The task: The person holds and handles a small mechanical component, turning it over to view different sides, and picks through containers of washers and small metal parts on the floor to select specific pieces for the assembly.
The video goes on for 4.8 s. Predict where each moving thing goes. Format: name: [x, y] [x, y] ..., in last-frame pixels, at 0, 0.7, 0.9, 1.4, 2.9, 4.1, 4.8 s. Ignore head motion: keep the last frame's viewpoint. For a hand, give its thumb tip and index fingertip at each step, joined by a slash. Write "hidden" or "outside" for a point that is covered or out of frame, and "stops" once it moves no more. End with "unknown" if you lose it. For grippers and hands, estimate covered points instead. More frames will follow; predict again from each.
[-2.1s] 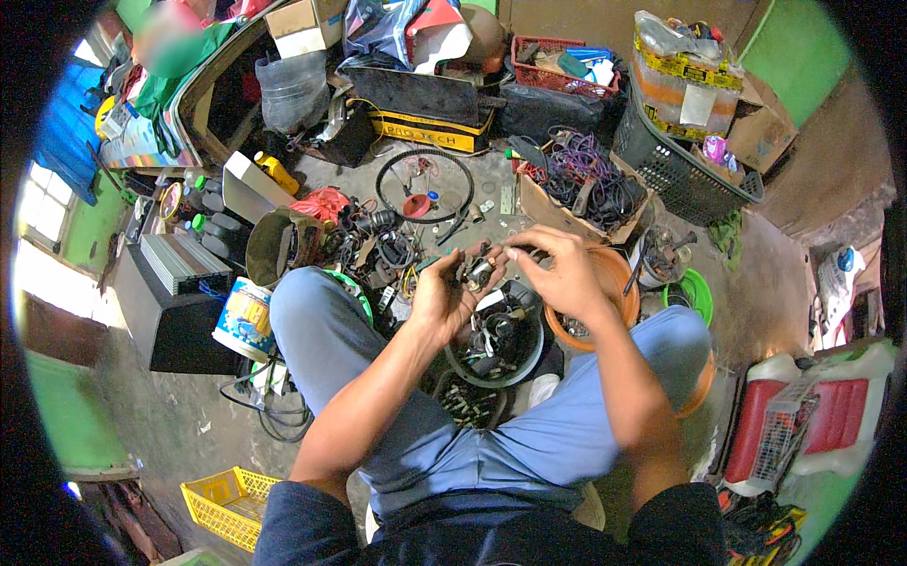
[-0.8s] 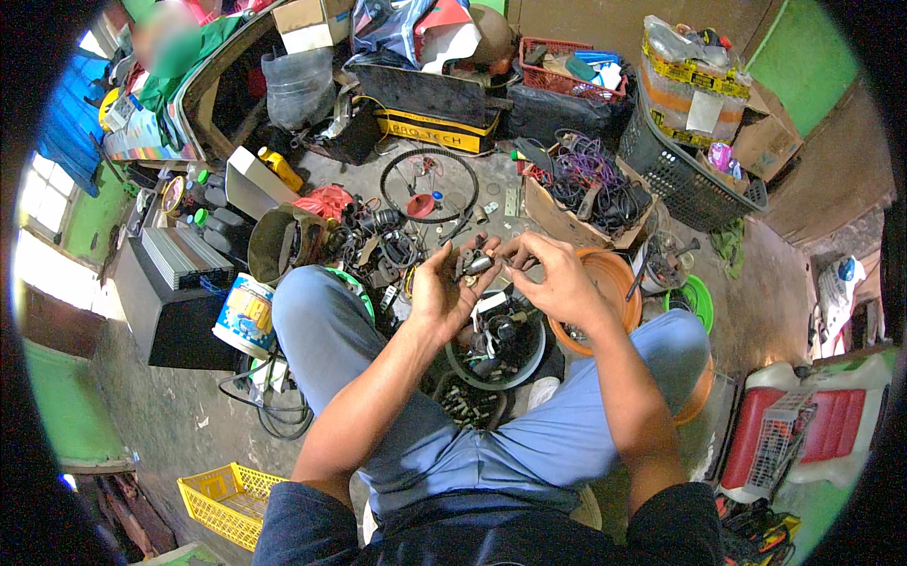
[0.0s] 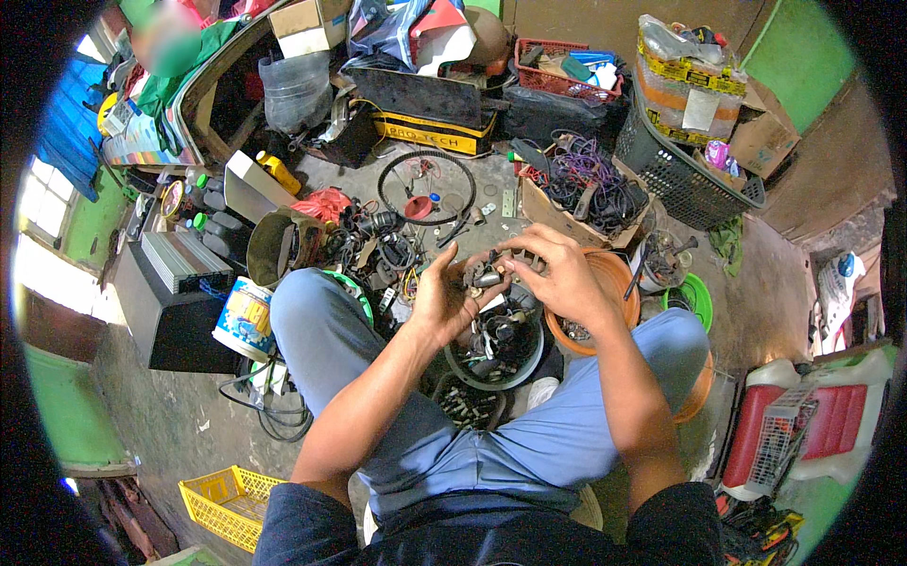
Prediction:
left hand: [456, 242]/[494, 251] [459, 241]/[500, 250] [459, 244]/[498, 250] [469, 260]/[494, 245] [474, 258]/[490, 248] [463, 253]/[487, 244] [460, 250]/[491, 245]
right hand: [512, 265]/[509, 250] [524, 244]/[527, 240] [525, 240]/[526, 239] [521, 253]/[519, 247] [512, 278]/[521, 269] [515, 298]/[519, 284] [491, 297]/[482, 281]

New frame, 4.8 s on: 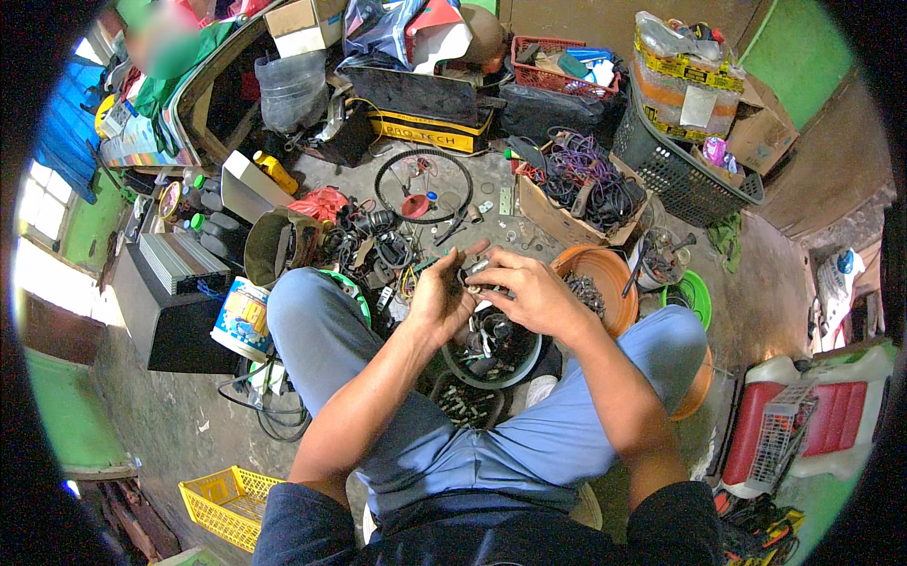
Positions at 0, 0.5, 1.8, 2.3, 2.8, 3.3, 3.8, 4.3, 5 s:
small round brass fitting: [472, 287] [479, 280] [532, 238] [527, 229] [509, 261] hidden hidden hidden hidden
left hand: [456, 249]/[487, 242] [453, 247]/[483, 241] [451, 247]/[482, 242] [450, 245]/[482, 242] [461, 249]/[482, 242] [461, 256]/[470, 247] [448, 244]/[478, 250] [437, 237]/[488, 251] [445, 237]/[493, 260]
right hand: [486, 295]/[477, 279] [490, 279]/[491, 268] [541, 239]/[526, 225] [543, 231]/[528, 216] [515, 259]/[511, 253] [509, 306]/[508, 290] [514, 315]/[518, 301] [499, 272]/[500, 255] [487, 288]/[486, 268]

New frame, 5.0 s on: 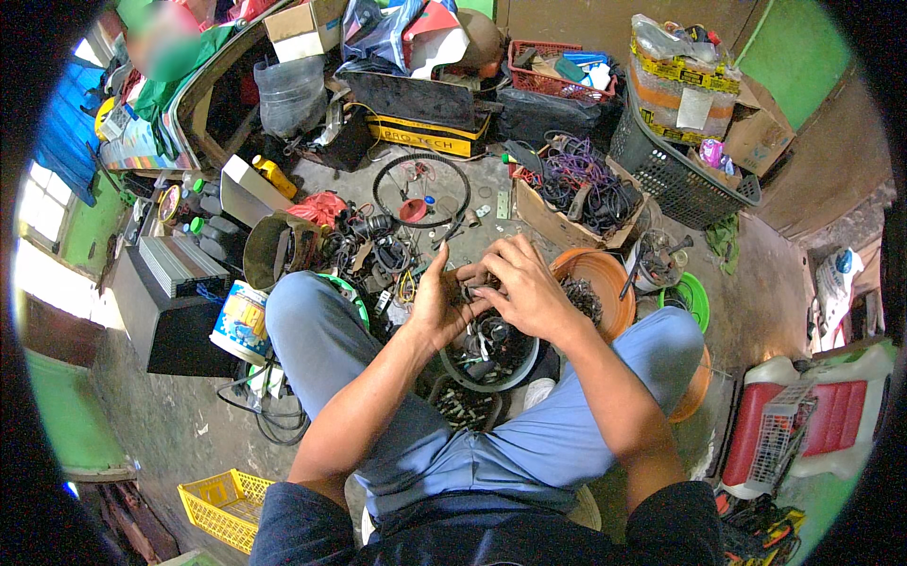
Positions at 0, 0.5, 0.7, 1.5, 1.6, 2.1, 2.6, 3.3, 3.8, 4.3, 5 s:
silver metal cylinder: [472, 282] [469, 284] [469, 283] [474, 282] [474, 282] [475, 281] [482, 280] [527, 284] [514, 319] hidden hidden
handful of small nuts, bolts and washers: [461, 293] [458, 291] [457, 291] [460, 289] [460, 289] [461, 290] [461, 290] [454, 301] [482, 337] [483, 333] [475, 319]
left hand: [442, 241]/[490, 263] [437, 240]/[484, 257] [437, 240]/[484, 256] [447, 242]/[487, 256] [449, 243]/[488, 256] [443, 241]/[486, 255] [440, 241]/[493, 256] [446, 250]/[487, 260] [464, 311]/[493, 309] [453, 302]/[502, 296] [435, 291]/[493, 278]
right hand: [484, 291]/[483, 271] [491, 282]/[495, 263] [494, 287]/[494, 268] [502, 304]/[500, 289] [503, 300]/[501, 289] [502, 288]/[497, 277] [495, 285]/[491, 268] [540, 278]/[535, 277] [523, 330]/[531, 332] [533, 316]/[535, 317] [492, 323]/[496, 316]

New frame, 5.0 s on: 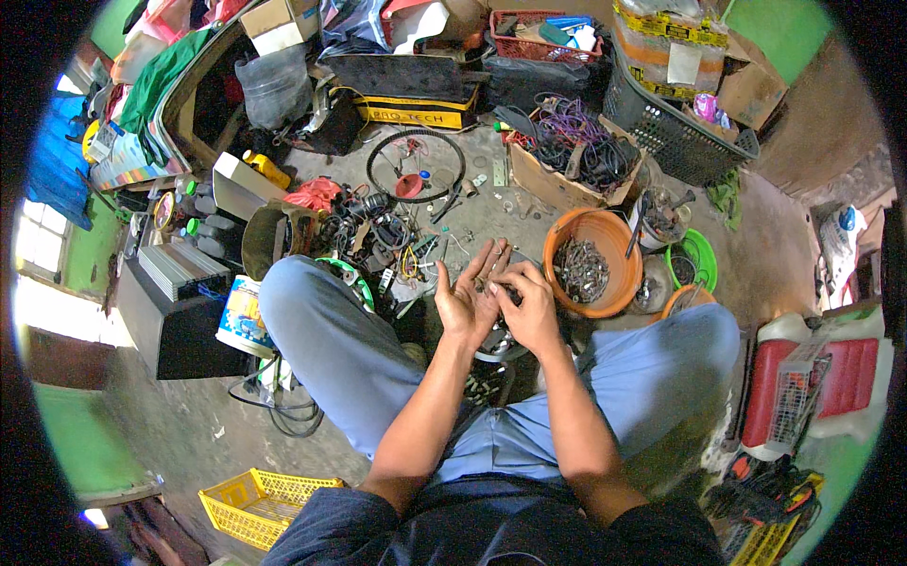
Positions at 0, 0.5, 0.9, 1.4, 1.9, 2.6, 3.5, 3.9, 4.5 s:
handful of small nuts, bolts and washers: [479, 286] [479, 289] [476, 289] [475, 289] [476, 290] hidden [508, 295] stops
right hand: [497, 288]/[500, 280] [521, 269]/[519, 264] [537, 263]/[531, 253] [529, 267]/[526, 262] [516, 279]/[520, 276] [499, 289]/[504, 282] [600, 262]/[601, 260] [523, 288]/[528, 279] [509, 300]/[516, 294]

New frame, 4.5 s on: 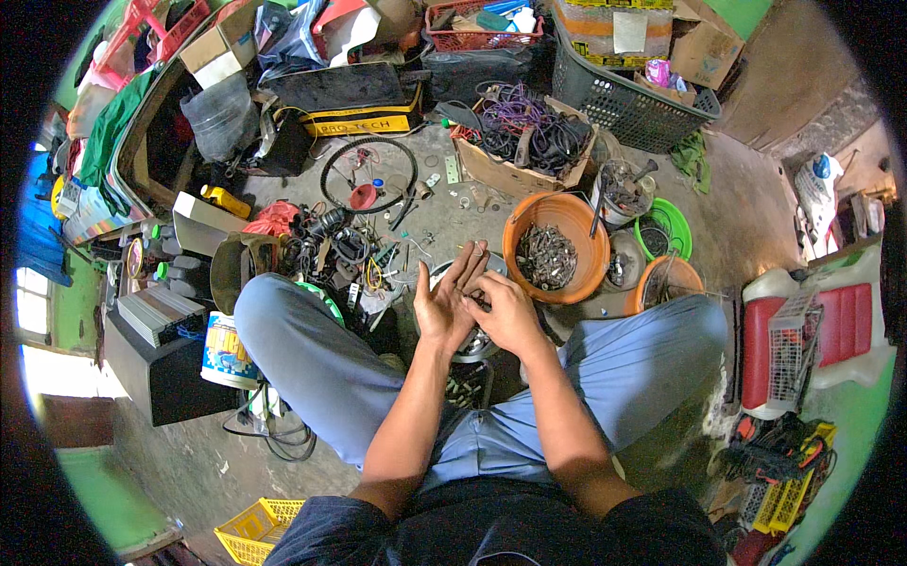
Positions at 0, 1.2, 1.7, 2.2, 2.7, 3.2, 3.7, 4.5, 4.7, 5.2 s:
left hand: [418, 261]/[473, 245] [477, 276]/[476, 269] [475, 279]/[477, 274] [478, 286]/[474, 280] [472, 294]/[470, 285] [476, 294]/[472, 287] [439, 292]/[415, 283] [450, 303]/[413, 286] [449, 308]/[412, 287] [452, 307]/[413, 293]
right hand: [469, 301]/[476, 293] [489, 275]/[487, 268] [486, 277]/[485, 278] [491, 278]/[496, 277] [490, 287]/[492, 283] [492, 288]/[492, 282] [478, 287]/[488, 277] [473, 291]/[492, 263] [475, 299]/[492, 267] [472, 302]/[489, 273]

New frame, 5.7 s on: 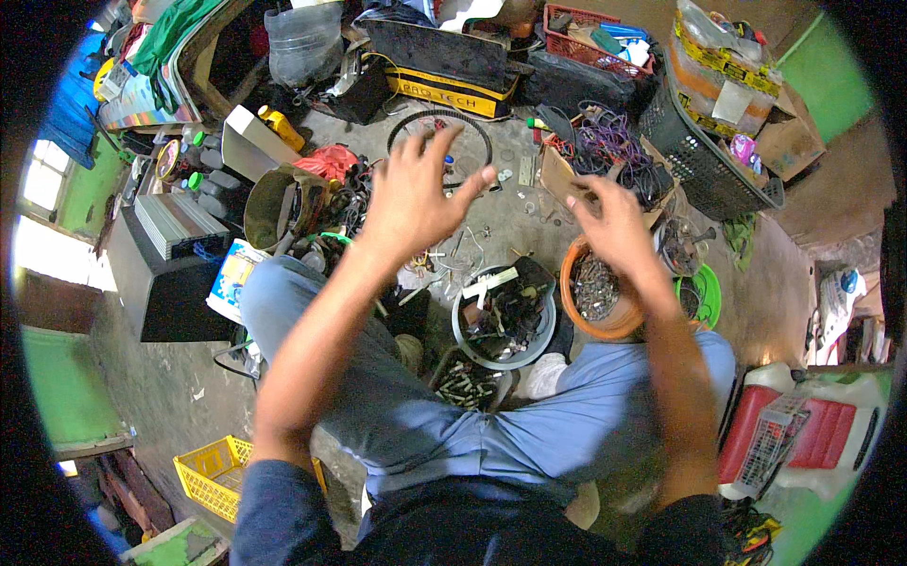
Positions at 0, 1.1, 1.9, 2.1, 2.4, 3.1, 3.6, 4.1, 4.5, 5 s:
small dark metal nut: hidden [567, 248] [567, 248] [571, 256] [553, 266] [553, 266] [539, 257] [523, 248] [510, 240] hidden
left hand: [484, 177]/[456, 130] [456, 235]/[441, 225] [502, 236]/[490, 241] [505, 237]/[494, 241] [503, 241]/[495, 246] [483, 243]/[474, 249] [458, 244]/[452, 250] [462, 251]/[458, 256] [462, 250]/[456, 255] [468, 245]/[464, 250]
right hand: [574, 203]/[582, 186] [553, 215]/[555, 212] [575, 260]/[589, 257] [570, 264]/[584, 265] [552, 235]/[552, 242] [538, 225]/[541, 217] [511, 232]/[507, 226] [545, 250]/[553, 252] [516, 237]/[512, 238] [502, 239]/[500, 219]

